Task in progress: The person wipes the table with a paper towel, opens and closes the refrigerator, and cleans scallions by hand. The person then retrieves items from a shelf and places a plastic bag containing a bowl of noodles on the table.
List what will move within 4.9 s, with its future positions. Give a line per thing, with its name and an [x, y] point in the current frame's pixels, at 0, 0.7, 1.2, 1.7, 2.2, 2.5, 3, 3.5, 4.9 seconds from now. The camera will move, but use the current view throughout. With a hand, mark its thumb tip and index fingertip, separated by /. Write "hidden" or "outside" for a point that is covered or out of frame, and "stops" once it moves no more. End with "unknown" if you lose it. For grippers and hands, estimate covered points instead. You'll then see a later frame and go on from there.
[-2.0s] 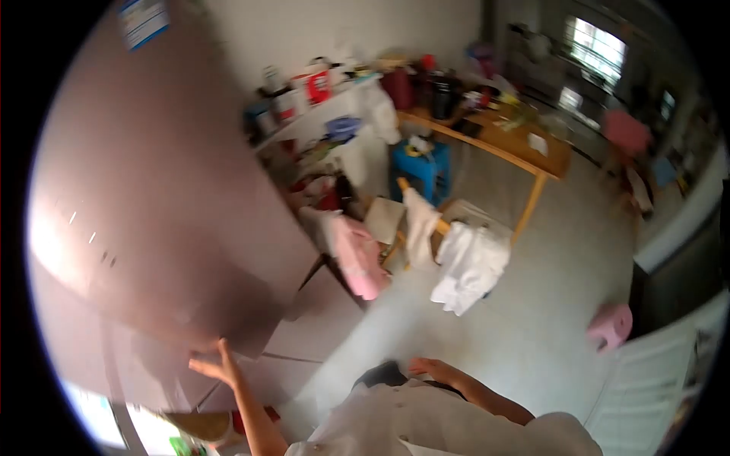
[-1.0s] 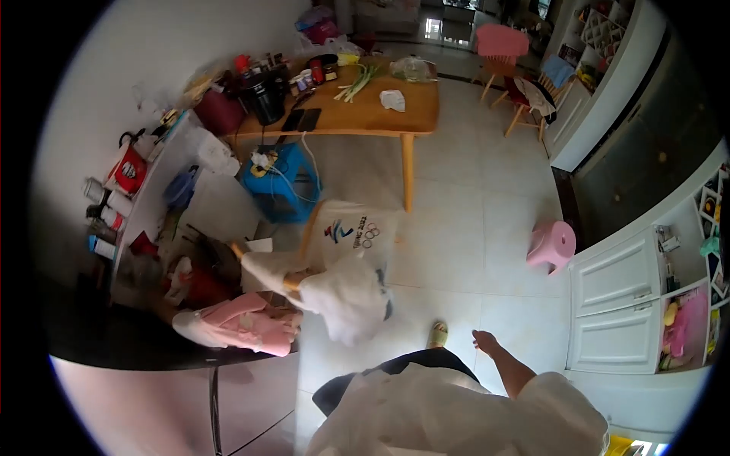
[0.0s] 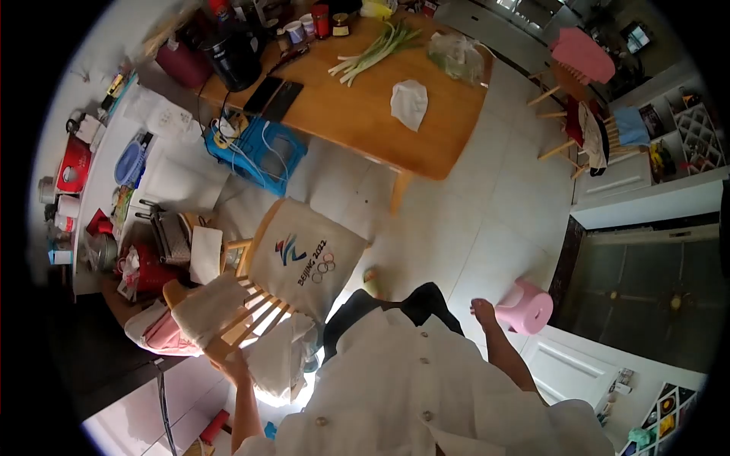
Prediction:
left hand: [236, 347]/[203, 349] [286, 298]/[256, 299] [351, 280]/[326, 265] [314, 165]/[306, 151] [317, 109]/[319, 106] [323, 99]/[325, 97] [329, 98]/[330, 99] stops
right hand: [471, 303]/[470, 305] [434, 125]/[433, 113] [403, 108]/[400, 92] [398, 108]/[399, 92] [391, 115]/[399, 94] [387, 131]/[400, 107] stops

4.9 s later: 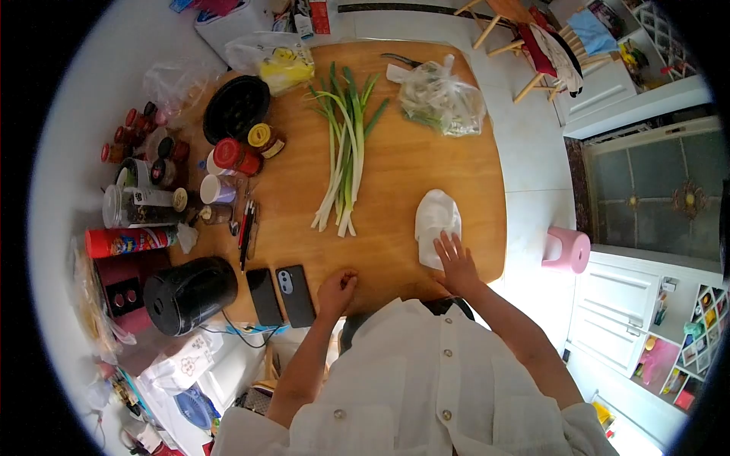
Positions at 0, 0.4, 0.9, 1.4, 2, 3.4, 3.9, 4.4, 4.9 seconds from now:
bunch of scallions: [347, 150] [347, 150] [347, 150] [347, 140] [347, 139] [388, 86] [332, 118] [318, 155] [320, 168]
left hand: [355, 279]/[353, 273] [355, 278]/[353, 273] [365, 262]/[361, 258] [362, 169]/[330, 159] [355, 175]/[338, 165] [367, 186]/[345, 136] [338, 191]/[323, 164] [336, 202]/[333, 187] [332, 194]/[321, 179]
right hand: [435, 277]/[438, 241] [435, 277]/[438, 240] [433, 273]/[437, 240] [439, 278]/[438, 240] [435, 276]/[438, 241] [327, 130]/[347, 100] [281, 181]/[297, 165] [293, 200]/[305, 175] [299, 207]/[307, 189]

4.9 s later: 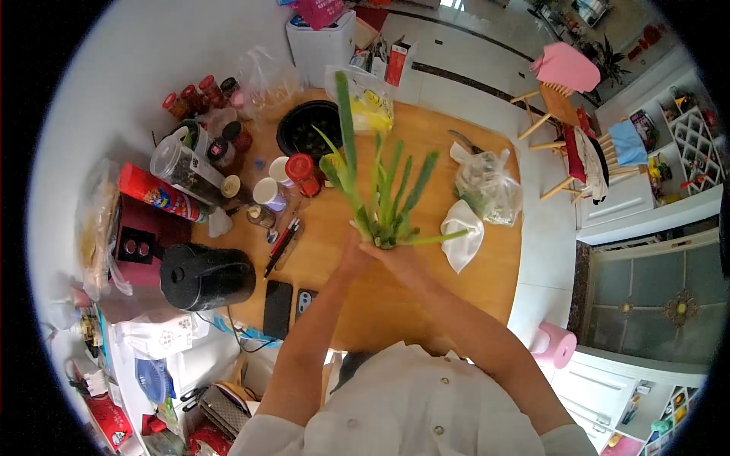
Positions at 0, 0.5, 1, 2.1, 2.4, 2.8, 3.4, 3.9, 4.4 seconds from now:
bunch of scallions: [382, 217] [462, 252] [481, 267] [429, 243] [437, 248] [447, 252] [437, 249] stops
left hand: [386, 243]/[380, 226] [417, 261]/[421, 247] [455, 336]/[459, 321] [448, 254]/[450, 257] [452, 264]/[455, 267] [457, 267]/[461, 264] [451, 262]/[452, 247] [451, 258]/[450, 242] [450, 253]/[448, 247]
right hand: [363, 245]/[369, 231] [432, 261]/[428, 237] [497, 256]/[493, 261] [453, 286]/[457, 281] [457, 296]/[459, 289] [453, 302]/[455, 298] [451, 325]/[458, 319] [438, 336]/[450, 326] [440, 328]/[450, 318]

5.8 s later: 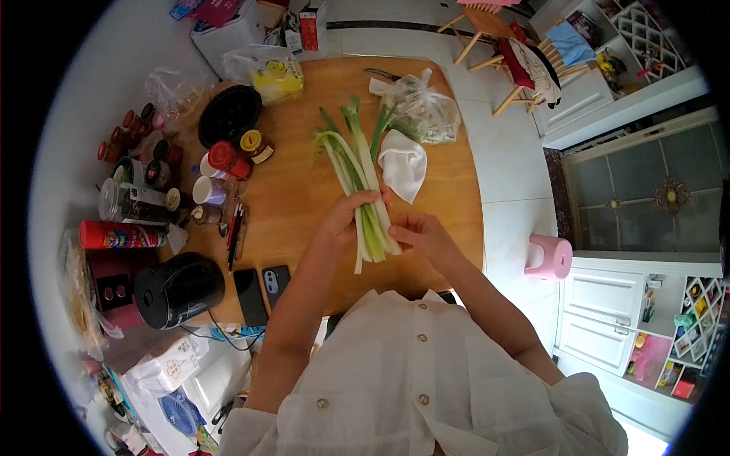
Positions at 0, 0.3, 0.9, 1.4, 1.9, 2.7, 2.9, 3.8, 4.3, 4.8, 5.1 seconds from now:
bunch of scallions: [364, 185] [366, 182] [380, 173] [404, 165] [417, 169] [414, 167] [414, 167] [417, 163] [460, 156] [412, 160] [412, 167]
left hand: [375, 193]/[383, 185] [381, 191]/[391, 183] [403, 208]/[401, 198] [416, 229]/[416, 205] [392, 230]/[388, 222] [398, 240]/[388, 234] [396, 239]/[384, 234] [390, 222]/[386, 208] [252, 187]/[266, 182] [396, 191]/[401, 189] [400, 195]/[402, 191]
right hand: [392, 228]/[388, 232] [394, 229]/[388, 231] [394, 197]/[390, 195] [393, 186]/[387, 182] [410, 186]/[402, 180] [403, 195]/[397, 179] [403, 195]/[398, 178] [413, 203]/[409, 186] [446, 191]/[443, 180] [403, 196]/[399, 176] [403, 194]/[402, 179]

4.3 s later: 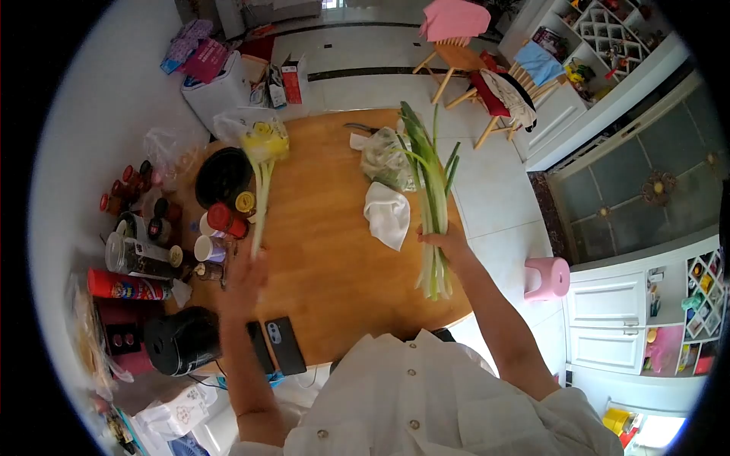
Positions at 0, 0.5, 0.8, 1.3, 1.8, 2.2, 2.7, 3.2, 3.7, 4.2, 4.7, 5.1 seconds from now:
bunch of scallions: [433, 203] [388, 213] [391, 220] [393, 222] [388, 231] [387, 226] [387, 226] [418, 214] [409, 214] [389, 221] [407, 220] [324, 248]
left hand: [251, 250]/[262, 245] [376, 245]/[382, 241] [382, 246]/[384, 242] [380, 255]/[380, 253] [400, 298]/[386, 250] [385, 290]/[380, 250] [392, 288]/[382, 254] [390, 292]/[383, 264] [401, 283]/[383, 261] [392, 291]/[374, 272] [391, 295]/[375, 271] [317, 301]/[300, 278]
right hand: [424, 237]/[421, 227] [384, 247]/[380, 229] [384, 245]/[383, 231] [386, 241]/[384, 234] [376, 243]/[385, 228] [368, 239]/[381, 227] [369, 244]/[373, 241] [387, 239]/[389, 233] [415, 222]/[382, 226] [414, 221]/[368, 228] [415, 226]/[387, 231] [341, 276]/[336, 269]

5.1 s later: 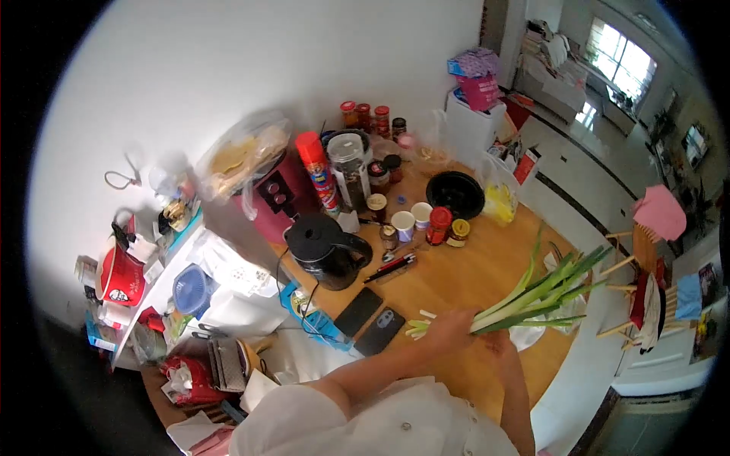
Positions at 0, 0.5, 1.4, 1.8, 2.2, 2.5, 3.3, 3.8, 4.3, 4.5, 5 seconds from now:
bunch of scallions: [508, 310] [496, 320] [562, 339] [537, 321] [521, 305] [524, 306] [516, 349] [463, 399] [477, 405] [484, 398] [578, 367]
left hand: [475, 334]/[479, 312] [461, 345]/[473, 324] [430, 346]/[437, 327] [357, 360]/[359, 352] [343, 365]/[345, 356] [333, 362]/[339, 354] [335, 426]/[335, 417] [339, 433]/[340, 425] [347, 420]/[349, 411] [349, 417]/[351, 407] [367, 410]/[371, 403]
right hand: [497, 335]/[493, 327] [465, 327]/[472, 302] [532, 328]/[538, 328] [518, 319]/[524, 314] [490, 313]/[496, 306] [495, 313]/[501, 304] [487, 354]/[494, 339] [489, 362]/[491, 346] [516, 368]/[520, 363] [524, 361]/[528, 347] [535, 378]/[543, 372]

